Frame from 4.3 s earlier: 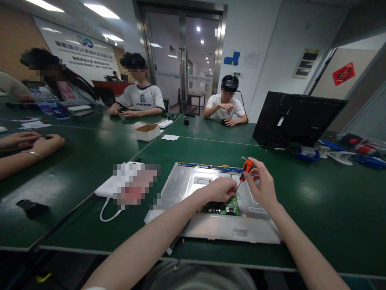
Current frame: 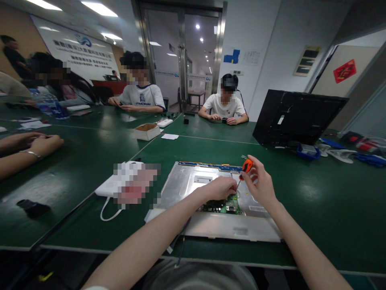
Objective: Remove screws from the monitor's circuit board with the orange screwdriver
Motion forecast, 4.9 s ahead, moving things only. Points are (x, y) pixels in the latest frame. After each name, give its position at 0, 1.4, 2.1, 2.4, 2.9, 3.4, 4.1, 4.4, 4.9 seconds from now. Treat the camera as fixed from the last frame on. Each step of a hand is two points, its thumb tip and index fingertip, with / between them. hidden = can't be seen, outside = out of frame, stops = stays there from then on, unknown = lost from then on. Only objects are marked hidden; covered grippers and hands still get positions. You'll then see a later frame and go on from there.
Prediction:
orange screwdriver: (245, 169) (246, 170) (248, 170) (249, 169) (249, 169) (250, 168) (249, 169) (256, 170) (270, 187)
left hand: (233, 192)/(234, 194) (230, 192)/(233, 194) (224, 170)/(228, 173) (207, 171)/(208, 173) (207, 179)/(211, 181) (236, 209)/(238, 212) (236, 218)/(241, 215) (235, 217)/(239, 214) (237, 215)/(236, 215)
right hand: (243, 172)/(246, 157) (241, 173)/(247, 158) (243, 172)/(251, 157) (242, 172)/(250, 157) (243, 171)/(250, 156) (244, 171)/(252, 156) (243, 172)/(251, 157) (250, 172)/(258, 157) (263, 187)/(277, 171)

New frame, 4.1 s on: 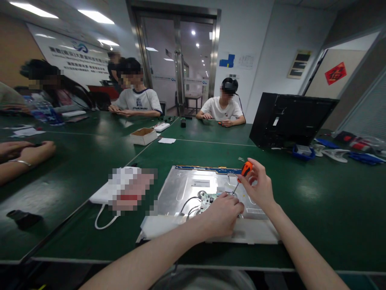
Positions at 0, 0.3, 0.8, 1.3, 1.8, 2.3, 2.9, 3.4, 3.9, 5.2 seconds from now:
orange screwdriver: (244, 172) (251, 172) (264, 189) (259, 192) (257, 195) (255, 196) (254, 196) (253, 196) (249, 194) (251, 191)
right hand: (239, 174)/(246, 160) (245, 175)/(252, 159) (258, 190)/(271, 173) (253, 192)/(266, 178) (251, 195)/(263, 181) (250, 197)/(261, 184) (249, 197)/(259, 183) (247, 196)/(257, 181) (245, 196)/(253, 178) (248, 193)/(255, 174)

